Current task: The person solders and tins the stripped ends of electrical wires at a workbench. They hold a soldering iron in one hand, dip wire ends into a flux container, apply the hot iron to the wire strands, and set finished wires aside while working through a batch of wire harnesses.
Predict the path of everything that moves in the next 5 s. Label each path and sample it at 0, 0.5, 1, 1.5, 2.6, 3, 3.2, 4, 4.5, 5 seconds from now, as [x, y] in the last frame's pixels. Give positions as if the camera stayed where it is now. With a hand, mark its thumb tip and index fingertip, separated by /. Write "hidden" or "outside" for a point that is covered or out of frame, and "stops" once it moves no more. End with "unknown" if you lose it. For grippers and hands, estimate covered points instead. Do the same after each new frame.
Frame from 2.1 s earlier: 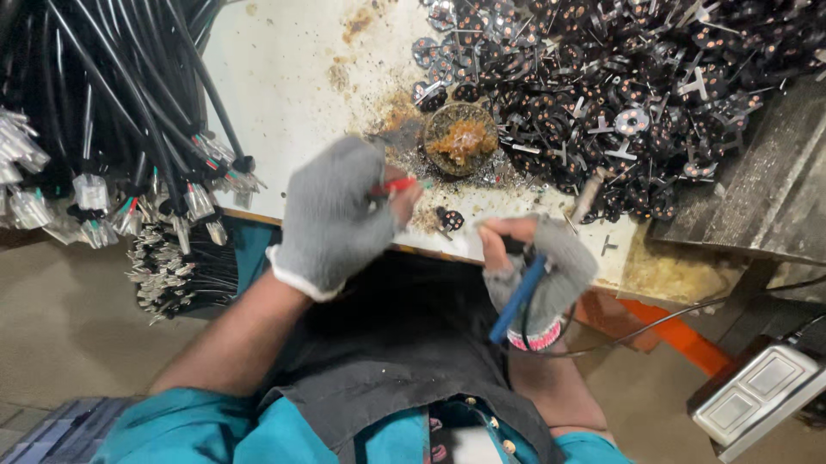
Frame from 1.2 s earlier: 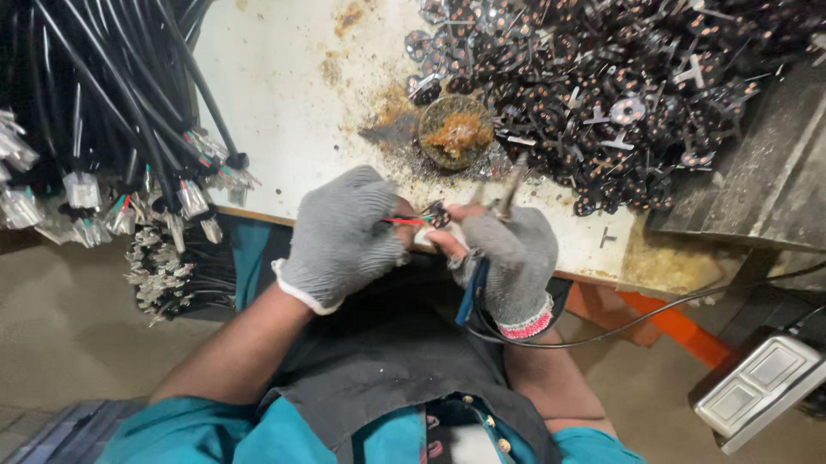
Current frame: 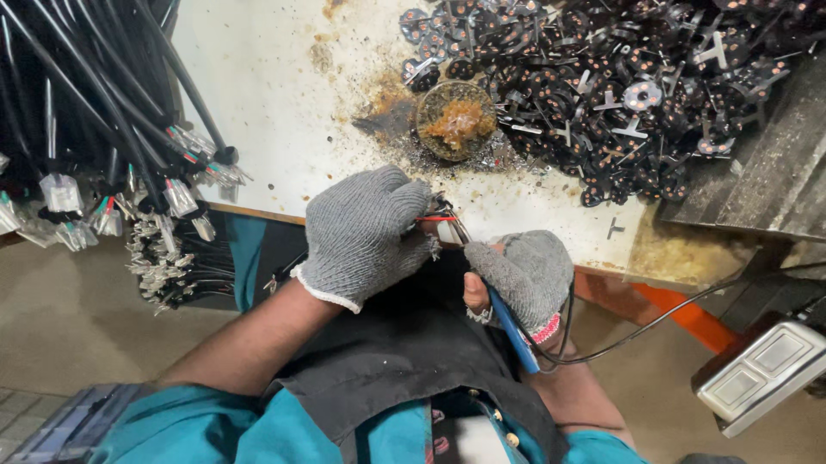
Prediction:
blue-handled soldering iron: [493, 290] [494, 293] [482, 294] [492, 293] [510, 247] [512, 253] [513, 262] [545, 248] [538, 249] [532, 249]
black cable with colored wires: [421, 219] [421, 219] [421, 218] [420, 219] [435, 230] [429, 240] [427, 244] [377, 135] [384, 133] [378, 137]
black round contact disc: [440, 205] [440, 205] [440, 206] [440, 207] [432, 209] [433, 206] [435, 207] [390, 81] [404, 70] [393, 80]
left hand: [428, 231]/[417, 212] [426, 226]/[423, 207] [425, 232]/[423, 208] [427, 227]/[423, 211] [424, 236]/[420, 226] [414, 247]/[417, 227] [414, 256]/[425, 236] [403, 142]/[382, 137] [418, 138]/[396, 135] [411, 140]/[389, 138]
right hand: [469, 274]/[470, 255] [465, 271]/[461, 257] [468, 260]/[474, 272] [460, 276]/[465, 267] [448, 225]/[483, 223] [440, 236]/[456, 240] [444, 247]/[456, 250] [488, 209]/[498, 209] [474, 215]/[487, 224] [473, 215]/[479, 215]

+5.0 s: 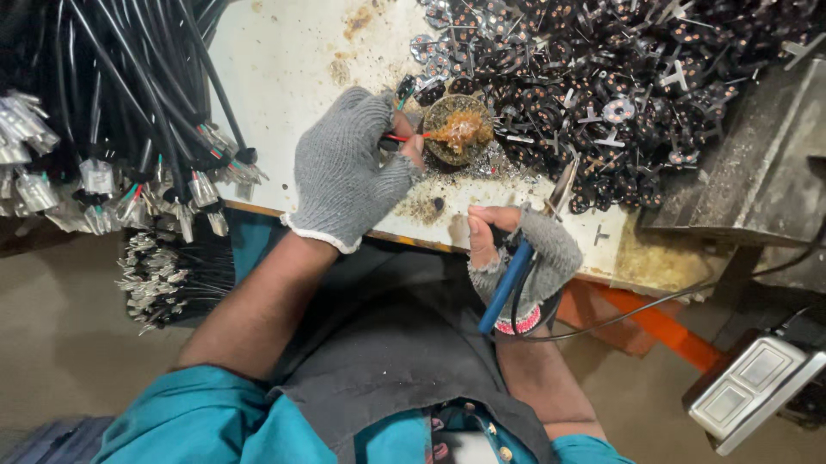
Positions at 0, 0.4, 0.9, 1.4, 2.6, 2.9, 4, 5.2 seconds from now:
blue-handled soldering iron: [529, 245] [512, 267] [462, 244] [482, 243] [490, 276] [482, 296] [473, 296] [495, 300]
black cable with colored wires: [391, 138] [394, 239] [401, 241] [402, 224] [412, 220] stops
black round contact disc: [407, 88] [445, 223] [426, 232] [431, 213] stops
left hand: [420, 142]/[401, 139] [414, 258]/[404, 253] [408, 262]/[402, 245] [414, 240]/[402, 221] [418, 225]/[408, 213] stops
right hand: [474, 214]/[480, 214] [437, 251]/[464, 218] [439, 219]/[438, 223] [425, 234]/[449, 202] [436, 287]/[467, 235] [454, 281]/[463, 261] [450, 281]/[449, 270] [460, 265]/[463, 254]

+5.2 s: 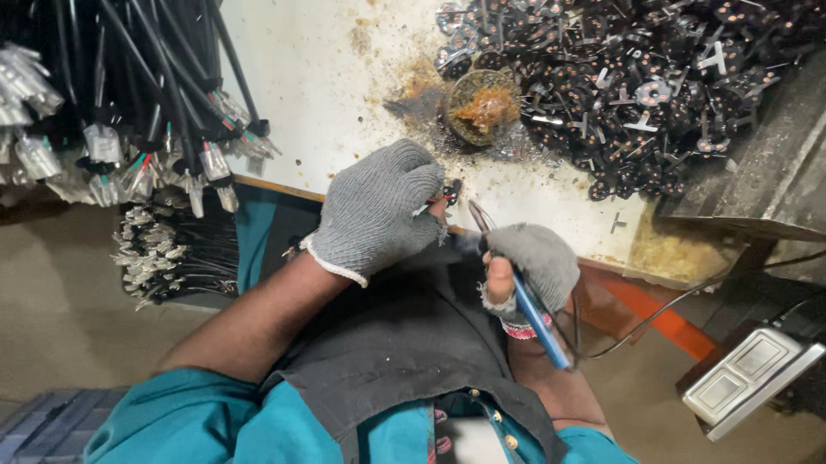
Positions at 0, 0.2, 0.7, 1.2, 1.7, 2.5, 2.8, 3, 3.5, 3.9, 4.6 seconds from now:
blue-handled soldering iron: [516, 284] [500, 283] [503, 284] [526, 249] [512, 222] [508, 231] [507, 230] [503, 235] [492, 239] [527, 233] [498, 233]
black cable with colored wires: [434, 198] [434, 199] [434, 198] [434, 201] [435, 200] [436, 202] [435, 205] [433, 206] [416, 195] [421, 200] [419, 207]
black round contact disc: [450, 192] [451, 191] [452, 190] [450, 192] [452, 202] [451, 206] [450, 211] [449, 214] [445, 210] [450, 208] [437, 220]
left hand: [440, 203]/[432, 188] [443, 202]/[432, 190] [441, 202]/[433, 187] [439, 206]/[433, 190] [439, 204]/[431, 192] [440, 205]/[430, 195] [438, 208]/[428, 197] [435, 209]/[432, 189] [434, 194]/[433, 171] [434, 208]/[443, 184] [433, 207]/[427, 194]
right hand: [483, 247]/[484, 236] [475, 260]/[481, 241] [478, 258]/[483, 245] [505, 257]/[533, 200] [468, 207]/[496, 190] [461, 211]/[491, 200] [461, 215]/[489, 202] [459, 215]/[490, 205] [462, 217]/[458, 204] [488, 215]/[526, 201] [437, 236]/[452, 209]

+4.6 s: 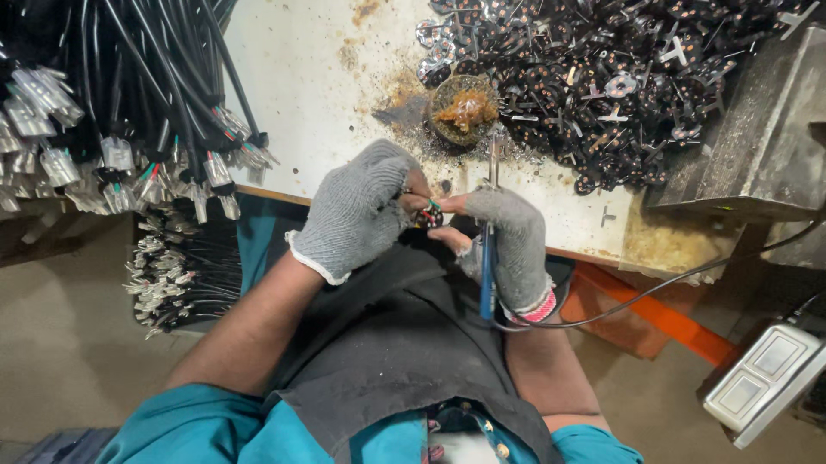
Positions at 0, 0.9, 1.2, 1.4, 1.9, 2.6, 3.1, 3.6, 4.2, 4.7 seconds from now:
blue-handled soldering iron: [489, 226] [479, 220] [479, 221] [479, 222] [481, 224] [490, 229] [499, 276] [495, 275] stops
black cable with colored wires: [410, 202] [433, 204] stops
black round contact disc: [430, 215] [444, 197] stops
left hand: [424, 202]/[418, 189] [423, 217]/[430, 195] [426, 215]/[435, 196] [427, 213]/[433, 196] [430, 216]/[431, 204] [431, 218]/[435, 198] stops
right hand: [431, 232]/[443, 205] [442, 208]/[451, 191] [435, 211]/[452, 193] [441, 213]/[452, 195] [451, 218]/[454, 191] [458, 220]/[460, 196] [467, 259]/[471, 238] stops

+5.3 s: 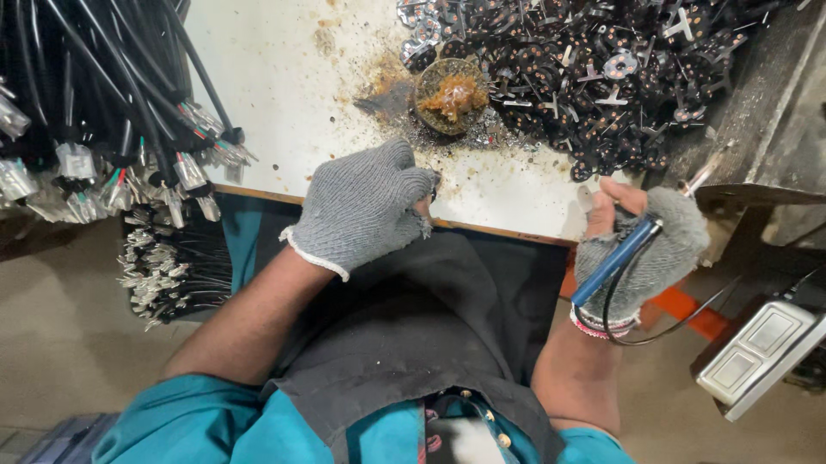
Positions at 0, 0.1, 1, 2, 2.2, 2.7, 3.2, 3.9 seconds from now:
blue-handled soldering iron: [643, 232] [636, 229] [496, 210] [488, 210] [488, 209] [474, 200] [490, 191] [474, 232]
black round contact disc: hidden hidden [443, 193] [440, 197] [439, 197] [450, 186] [462, 173] [446, 180]
left hand: [421, 216]/[421, 195] [421, 216]/[421, 195] [426, 213]/[423, 191] [424, 211]/[424, 189] [423, 205]/[425, 181] [417, 195]/[414, 178] stops
right hand: [602, 196]/[659, 194] [589, 194]/[634, 196] [450, 198]/[468, 190] [448, 200]/[451, 187] [448, 200]/[450, 186] [447, 176]/[450, 175] [446, 178]/[463, 162] [449, 181]/[455, 196]

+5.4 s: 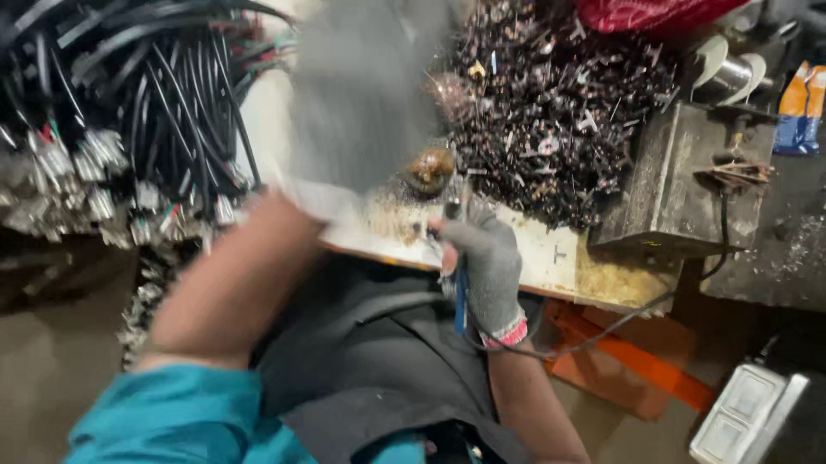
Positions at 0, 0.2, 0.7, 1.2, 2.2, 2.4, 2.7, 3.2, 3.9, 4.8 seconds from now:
blue-handled soldering iron: [462, 258] [451, 236] [448, 254] [447, 257] [483, 308] [483, 313] [478, 311] [485, 305] [482, 292] [463, 248]
black cable with colored wires: [241, 129] [241, 129] [232, 105] [228, 85] [402, 307] [394, 312] [393, 317] [397, 291] [394, 281] [378, 168]
right hand: [446, 239]/[447, 221] [439, 243]/[434, 227] [414, 242]/[427, 221] [414, 245]/[428, 233] [416, 308]/[425, 301] [425, 311]/[431, 307] [420, 311]/[427, 305] [424, 299]/[430, 294] [428, 285]/[439, 280] [429, 229]/[434, 225]

